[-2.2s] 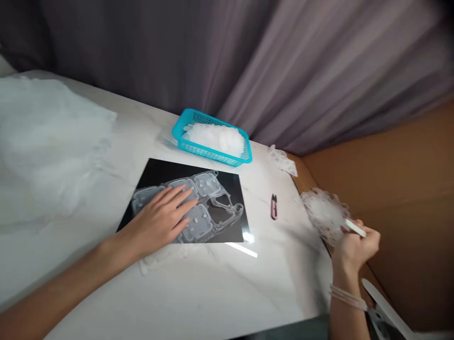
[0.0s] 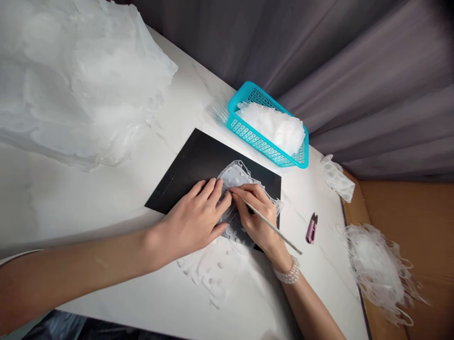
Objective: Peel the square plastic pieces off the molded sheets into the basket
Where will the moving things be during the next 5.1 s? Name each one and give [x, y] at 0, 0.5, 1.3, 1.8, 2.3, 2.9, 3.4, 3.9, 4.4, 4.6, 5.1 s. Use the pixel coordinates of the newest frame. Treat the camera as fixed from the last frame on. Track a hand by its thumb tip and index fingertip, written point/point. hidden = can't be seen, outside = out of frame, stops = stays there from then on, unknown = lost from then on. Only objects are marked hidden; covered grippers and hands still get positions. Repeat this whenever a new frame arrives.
long white-handled craft knife: [267, 222] [264, 219] [351, 183] [412, 324] [292, 261] [288, 222] [350, 279] [363, 272] [356, 262] [353, 261] [345, 237]
translucent molded plastic sheet: [227, 227] [228, 222] [233, 222] [243, 236] stops
square translucent plastic piece: [234, 178] [234, 175] [291, 174] [231, 212] [230, 216] [227, 191] [245, 205] [255, 193] [243, 208] [241, 207] [263, 181]
square translucent plastic piece: hidden hidden [243, 224] hidden hidden [252, 229] stops
left hand: [227, 219]/[228, 193] [227, 219]/[227, 192] [224, 218]/[229, 189] [245, 185]/[254, 200] [241, 211]/[236, 230] [237, 166]/[239, 167] [249, 182]/[260, 179] [239, 178]/[251, 179] [238, 191]/[257, 181] [238, 191]/[256, 179] [233, 181]/[238, 165]
right hand: [238, 195]/[227, 190] [236, 196]/[228, 190] [309, 171]/[305, 169] [287, 227]/[269, 223] [239, 204]/[267, 220] [275, 186]/[293, 203] [274, 205]/[309, 235] [285, 203]/[318, 236] [276, 201]/[306, 224] [267, 203]/[301, 223] [293, 177]/[316, 197]

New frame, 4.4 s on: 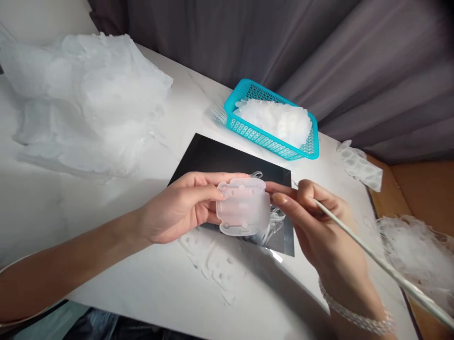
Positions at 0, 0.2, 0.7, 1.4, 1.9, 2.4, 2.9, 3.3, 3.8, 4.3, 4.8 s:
long white-handled craft knife: [372, 257] [369, 256] [361, 231] [307, 203] [301, 210] [347, 204] [294, 227] [284, 235] [274, 256] [267, 267] [360, 220]
translucent molded plastic sheet: [231, 238] [231, 238] [231, 238] [229, 226] [227, 215] [234, 191] [230, 189] [231, 190] [230, 189] [231, 188] [232, 194]
square translucent plastic piece: [243, 206] [241, 205] [265, 178] hidden hidden hidden hidden hidden hidden hidden hidden
square translucent plastic piece: [254, 226] [254, 226] [254, 226] [248, 226] [249, 216] [256, 195] [247, 195] [246, 196] [248, 197] [248, 195] [276, 194]
square translucent plastic piece: hidden hidden hidden [223, 205] [226, 189] [229, 169] [227, 172] [228, 172] [227, 172] [228, 173] [233, 176]
left hand: [235, 190]/[255, 178] [234, 190]/[254, 176] [231, 180]/[237, 163] [220, 192]/[229, 175] [233, 166]/[236, 171] [240, 225]/[248, 209] [231, 251]/[241, 227] [237, 254]/[241, 219] [239, 254]/[237, 216] [237, 246]/[236, 214] [235, 249]/[240, 210]
right hand: [278, 196]/[314, 218] [269, 199]/[309, 217] [295, 169]/[324, 189] [296, 180]/[306, 189] [286, 186]/[301, 194] [314, 182]/[291, 183] [254, 211]/[244, 209] [248, 214]/[235, 210] [249, 225]/[236, 215] [244, 222]/[232, 207] [309, 198]/[303, 190]

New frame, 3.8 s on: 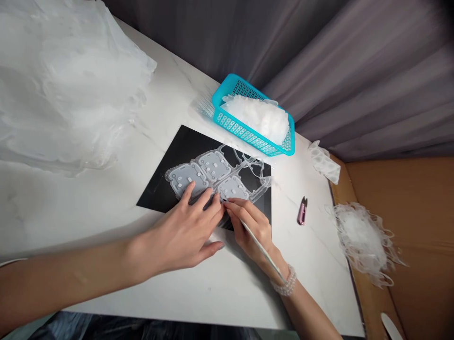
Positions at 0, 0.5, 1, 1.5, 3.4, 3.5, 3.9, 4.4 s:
long white-handled craft knife: [255, 242] [249, 252] [323, 208] [361, 228] [304, 124] [305, 132] [290, 203] [246, 192]
translucent molded plastic sheet: [216, 182] [217, 182] [218, 188] [213, 191] [214, 193] [212, 196] [208, 192] [210, 192]
square translucent plastic piece: [233, 190] [233, 188] [258, 187] [290, 203] [269, 113] [264, 112] hidden hidden
left hand: [224, 242]/[223, 208] [221, 236]/[221, 206] [220, 239]/[225, 202] [225, 213]/[224, 212] [208, 196]/[214, 188] [202, 191]/[206, 173] [198, 196]/[199, 173] [202, 203]/[208, 183]
right hand: [233, 216]/[222, 207] [229, 214]/[218, 200] [285, 190]/[281, 184] [340, 207]/[337, 198] [299, 102]/[295, 99] [288, 107]/[283, 99] [264, 173]/[256, 162] [213, 177]/[211, 174]

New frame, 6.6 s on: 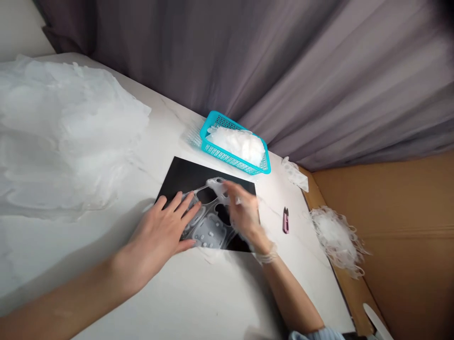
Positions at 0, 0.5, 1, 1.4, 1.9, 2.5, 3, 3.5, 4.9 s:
long white-handled craft knife: [245, 210] [305, 206] [252, 237] [236, 253] [250, 208] [275, 242] [273, 242] [282, 227] [276, 194]
square translucent plastic piece: [219, 189] [243, 194] [201, 221] [201, 218] [193, 198] [202, 212] [225, 186] [211, 197] hidden
left hand: [192, 233]/[198, 202] [213, 204]/[212, 200] [215, 220]/[216, 211] [210, 216]/[203, 232] [206, 187]/[208, 187] [212, 195]/[223, 191] [199, 175]/[205, 183] [207, 200]/[223, 189] [191, 193]/[192, 170]
right hand: [233, 191]/[226, 182] [273, 192]/[266, 188] [214, 205]/[236, 215] [215, 211]/[233, 228] [240, 185]/[252, 197] [222, 204]/[248, 217] [234, 196]/[254, 214] [235, 191]/[252, 205] [265, 180]/[273, 187]

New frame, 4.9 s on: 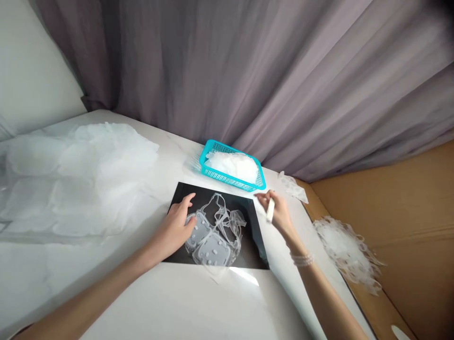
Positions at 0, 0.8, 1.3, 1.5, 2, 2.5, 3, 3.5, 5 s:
long white-handled craft knife: [271, 209] [283, 222] [247, 257] [270, 257] [239, 260] [230, 285] [229, 287] [213, 293] [255, 252]
translucent molded plastic sheet: [213, 233] [221, 229] [213, 230] [214, 229] [209, 226] [210, 226] [211, 226] [211, 223] [220, 223]
square translucent plastic piece: [213, 252] [225, 240] [216, 235] [217, 235] [214, 232] [214, 232] [214, 232] [215, 229] [202, 246]
left hand: [194, 214]/[194, 193] [205, 213]/[210, 208] [193, 233]/[190, 222] [190, 239]/[199, 234] [182, 255]/[199, 250] [182, 257]/[198, 253] [191, 259]/[199, 255] [188, 270]/[202, 248] [220, 240]/[219, 249]
right hand: [259, 197]/[267, 202] [278, 220]/[283, 217] [241, 237]/[236, 238] [241, 230]/[229, 223] [212, 244]/[205, 242] [212, 252]/[203, 249] [210, 253]/[201, 244] [204, 255]/[195, 241] [238, 228]/[251, 242]

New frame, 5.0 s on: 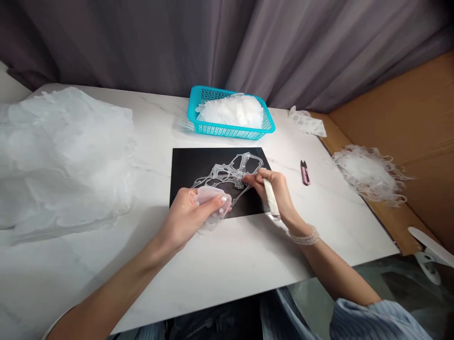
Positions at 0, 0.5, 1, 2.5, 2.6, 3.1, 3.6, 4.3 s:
long white-handled craft knife: [271, 198] [293, 215] [282, 211] [269, 102] [250, 105] [258, 170] [245, 175] [313, 133]
translucent molded plastic sheet: [226, 179] [226, 179] [226, 179] [226, 179] [227, 187] [224, 189] [217, 185] [237, 164]
square translucent plastic piece: [212, 205] [215, 204] [216, 196] [260, 75] [240, 100] hidden hidden hidden
left hand: [229, 196]/[231, 204] [225, 190]/[237, 179] [208, 183]/[228, 174] [213, 184]/[218, 181] [207, 182]/[212, 176] [193, 177]/[201, 174] [181, 165]/[190, 161] [222, 186]/[218, 165]
right hand: [248, 180]/[265, 189] [235, 194]/[263, 197] [240, 182]/[265, 192] [267, 92]/[262, 93] [255, 98]/[249, 92] [255, 164]/[258, 163] [237, 170]/[236, 159] [249, 118]/[283, 118]

